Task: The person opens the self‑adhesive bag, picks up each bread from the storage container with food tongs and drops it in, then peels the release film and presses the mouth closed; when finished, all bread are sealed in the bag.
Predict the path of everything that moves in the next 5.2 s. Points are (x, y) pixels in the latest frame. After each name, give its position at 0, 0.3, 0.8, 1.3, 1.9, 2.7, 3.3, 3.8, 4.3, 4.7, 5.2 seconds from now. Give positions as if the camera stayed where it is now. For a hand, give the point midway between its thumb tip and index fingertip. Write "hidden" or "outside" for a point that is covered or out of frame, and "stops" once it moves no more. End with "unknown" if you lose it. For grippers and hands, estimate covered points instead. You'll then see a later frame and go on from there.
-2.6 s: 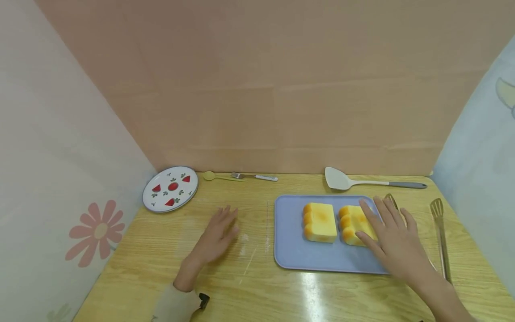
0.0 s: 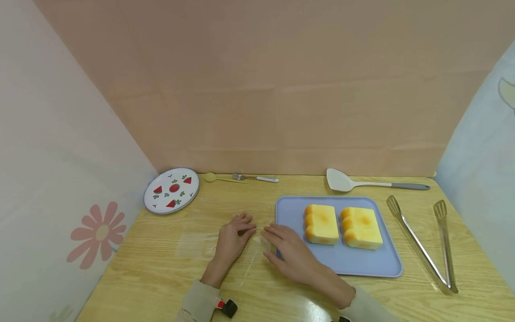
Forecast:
left hand: (258, 231) (257, 230) (254, 224) (248, 217) (248, 217) (243, 215) stops
right hand: (267, 245) (267, 249) (267, 252) (267, 251) (268, 250) (268, 249) (270, 239) (279, 226) (313, 224) (342, 222) (397, 223)

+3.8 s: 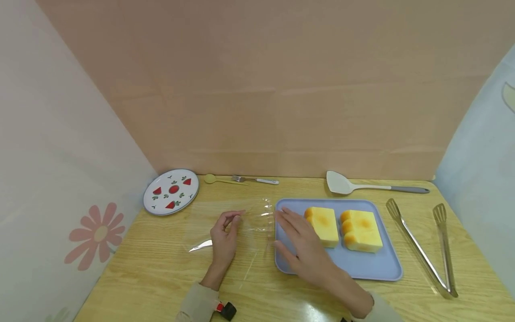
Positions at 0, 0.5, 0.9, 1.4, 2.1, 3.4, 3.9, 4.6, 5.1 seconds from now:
metal food tongs: (430, 248) (430, 248) (430, 248) (430, 248) (430, 248) (438, 237) (443, 233) (436, 237) (424, 240)
right hand: (279, 229) (314, 227) (343, 224) (398, 226) (444, 234) (451, 250) (454, 247) (452, 246) (434, 248)

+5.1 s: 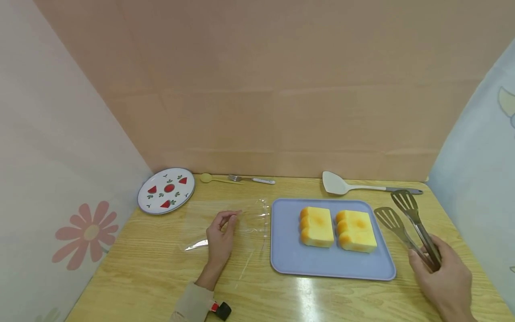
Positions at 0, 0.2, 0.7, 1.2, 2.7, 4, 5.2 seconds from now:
metal food tongs: (418, 241) (410, 243) (394, 244) (383, 241) (358, 227) (311, 231) (288, 234)
thick yellow bread slice: (317, 226) (317, 226) (317, 226) (317, 226) (317, 226) (273, 218) (254, 227)
right hand: (427, 248) (422, 249) (407, 253) (392, 247) (369, 234) (320, 239) (297, 242)

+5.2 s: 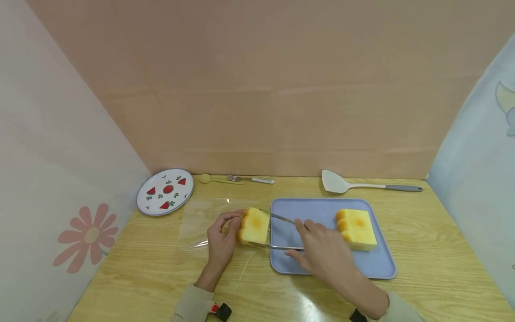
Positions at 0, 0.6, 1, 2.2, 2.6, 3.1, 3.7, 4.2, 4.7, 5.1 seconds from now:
thick yellow bread slice: (253, 227) (250, 228) (250, 228) (247, 225) (243, 226) (241, 226) (241, 230) (241, 229) (239, 228) (236, 227)

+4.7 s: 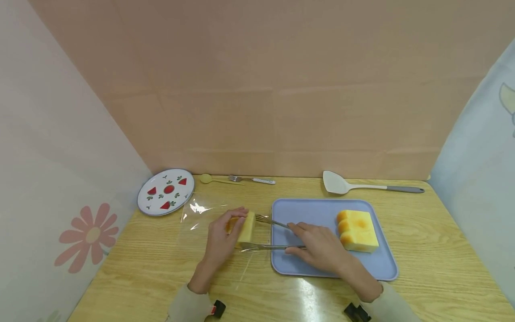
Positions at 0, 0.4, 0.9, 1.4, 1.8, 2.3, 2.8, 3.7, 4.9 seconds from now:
thick yellow bread slice: (240, 228) (237, 228) (236, 227) (235, 228) (235, 228) (235, 228) (237, 227) (236, 228) (230, 223)
right hand: (291, 240) (288, 241) (286, 239) (285, 241) (284, 241) (283, 243) (283, 243) (284, 245) (281, 241)

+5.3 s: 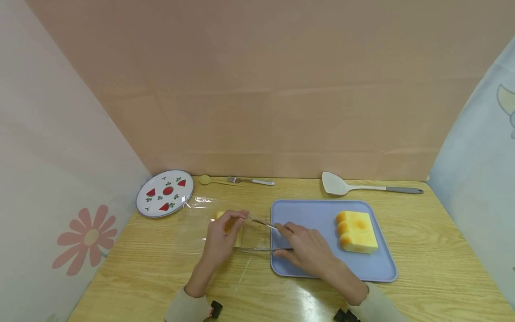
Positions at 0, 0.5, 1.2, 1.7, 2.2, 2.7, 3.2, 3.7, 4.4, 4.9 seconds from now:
metal food tongs: (270, 238) (268, 240) (266, 241) (267, 241) (267, 240) (264, 241) (259, 239) stops
thick yellow bread slice: (228, 228) (225, 228) (223, 229) (223, 228) (220, 229) (218, 227) (213, 228) stops
right hand: (278, 243) (277, 245) (273, 247) (275, 249) (275, 245) (272, 248) (267, 246) (266, 244) (265, 246) (265, 248)

